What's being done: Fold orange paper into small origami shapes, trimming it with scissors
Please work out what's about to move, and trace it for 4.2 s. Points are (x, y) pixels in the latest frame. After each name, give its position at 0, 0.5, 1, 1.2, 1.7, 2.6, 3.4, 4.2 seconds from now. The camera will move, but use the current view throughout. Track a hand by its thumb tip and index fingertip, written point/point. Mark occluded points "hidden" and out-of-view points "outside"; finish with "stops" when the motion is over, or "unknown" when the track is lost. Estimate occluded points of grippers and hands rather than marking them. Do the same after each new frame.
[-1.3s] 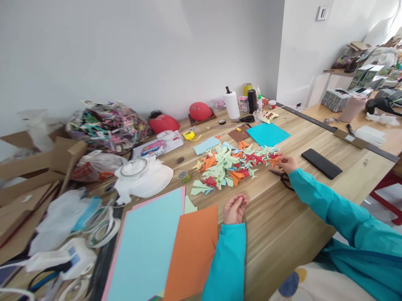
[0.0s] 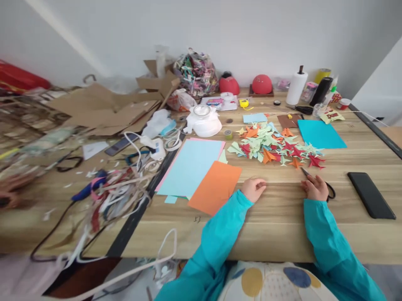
orange paper sheet: (215, 187) (216, 185) (219, 188) (221, 188) (226, 188) (269, 209) (276, 207) (268, 191)
orange paper strip: hidden hidden (229, 182) (219, 175) (220, 185) (216, 179) stops
left hand: (265, 187)/(266, 184) (228, 185)/(216, 178) (228, 180)/(225, 172) (218, 176)/(216, 176) (227, 187)/(227, 184) (232, 192)/(227, 182) (251, 206)/(263, 196) (256, 197)/(258, 196)
right hand: (304, 179)/(314, 177) (311, 180)/(324, 178) (309, 180)/(321, 177) (308, 181)/(320, 177) (300, 182)/(309, 176) (283, 199)/(286, 191) (286, 195)/(287, 186) (284, 197)/(287, 209)

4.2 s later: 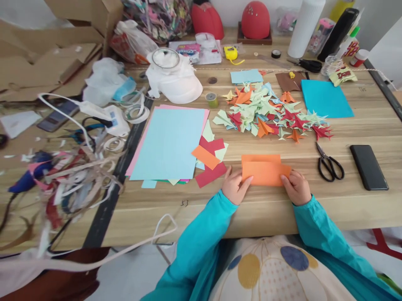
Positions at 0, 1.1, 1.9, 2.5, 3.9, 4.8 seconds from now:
left hand: (251, 177)/(253, 176) (248, 177)/(251, 168) (264, 183)/(266, 170) stops
right hand: (282, 176)/(284, 187) (276, 169)/(275, 166) (277, 168)/(277, 164) (277, 169)/(277, 165) (278, 166)/(276, 162) (279, 168)/(279, 163)

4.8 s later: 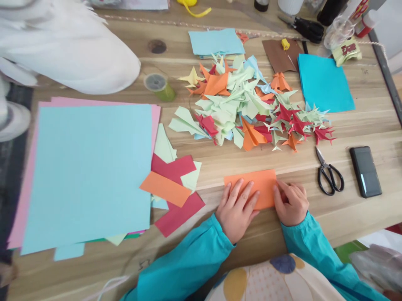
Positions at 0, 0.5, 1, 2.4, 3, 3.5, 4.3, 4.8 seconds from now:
right hand: (276, 188)/(276, 182) (275, 188)/(275, 183) (276, 189)/(275, 182) (275, 190)/(275, 183) (281, 194)/(284, 184) (279, 191)/(279, 185) stops

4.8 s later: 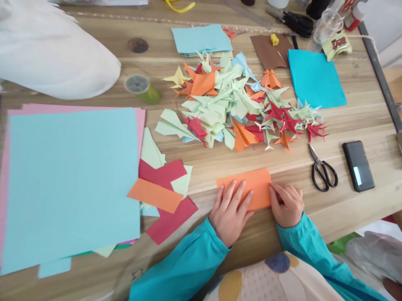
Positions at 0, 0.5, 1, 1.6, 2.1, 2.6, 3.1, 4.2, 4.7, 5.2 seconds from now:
right hand: (272, 190)/(270, 186) (273, 190)/(270, 186) (273, 190)/(270, 186) (273, 191)/(270, 185) (272, 191)/(270, 185) (272, 191)/(270, 186) (273, 190)/(270, 186) (273, 190)/(269, 186) (272, 190)/(268, 184) (262, 199)/(267, 185)

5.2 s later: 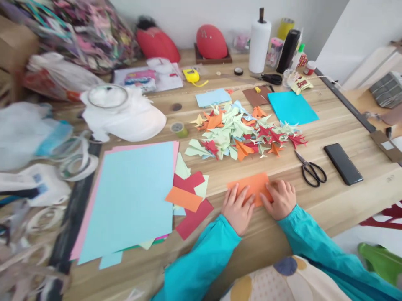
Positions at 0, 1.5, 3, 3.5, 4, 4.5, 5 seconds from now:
orange paper sheet: (251, 189) (255, 192) (251, 194) (251, 198) (250, 195) stops
left hand: (252, 204)/(256, 195) (240, 210)/(249, 201) (254, 214)/(254, 204) unknown
right hand: (262, 195)/(266, 184) (275, 198)/(264, 184) (257, 213)/(257, 207) (265, 210)/(264, 212) (261, 212)/(259, 212) (272, 207)/(267, 206) (274, 206)/(268, 204)

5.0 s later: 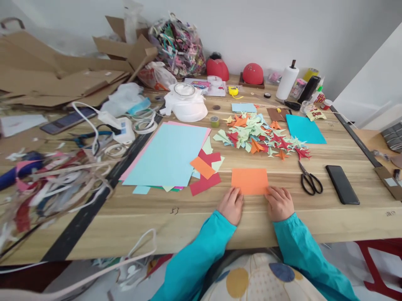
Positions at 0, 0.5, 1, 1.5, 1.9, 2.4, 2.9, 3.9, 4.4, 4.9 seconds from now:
orange paper sheet: (250, 181) (245, 183) (254, 179) (254, 180) (253, 180) (253, 179) (252, 180) (254, 183) (246, 179) (258, 163)
left hand: (241, 201)/(245, 194) (229, 200)/(236, 193) (247, 198)/(249, 193) (236, 196)/(243, 190) (235, 198)/(241, 193) (250, 190)/(250, 190) (257, 190)/(255, 193) (254, 194)/(254, 194) (242, 188)/(245, 187) (247, 165)/(246, 157)
right hand: (269, 199)/(264, 197) (267, 197)/(262, 194) (251, 202)/(250, 192) (270, 196)/(267, 194) (274, 196)/(270, 194) (270, 198)/(269, 189) (261, 192)/(256, 192) (260, 194)/(253, 193) (277, 188)/(273, 182) (275, 168)/(270, 168)

